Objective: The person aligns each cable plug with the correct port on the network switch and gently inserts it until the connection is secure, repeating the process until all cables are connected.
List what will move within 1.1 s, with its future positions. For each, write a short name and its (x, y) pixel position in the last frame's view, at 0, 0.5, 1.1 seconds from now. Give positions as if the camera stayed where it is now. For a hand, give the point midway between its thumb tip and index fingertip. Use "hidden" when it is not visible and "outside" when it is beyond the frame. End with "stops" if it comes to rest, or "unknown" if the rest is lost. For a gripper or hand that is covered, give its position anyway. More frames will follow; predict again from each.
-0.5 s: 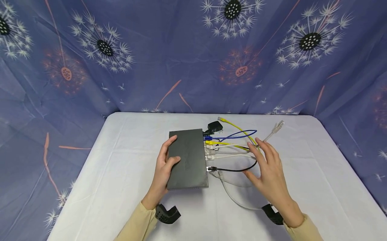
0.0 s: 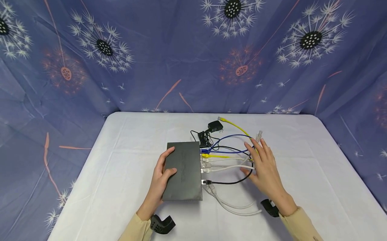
dark gray network switch: (183, 171) (181, 178) (183, 179)
bunch of colored ethernet cables: (233, 164) (228, 169) (229, 171)
left hand: (177, 159) (176, 167) (179, 168)
right hand: (247, 157) (244, 167) (244, 171)

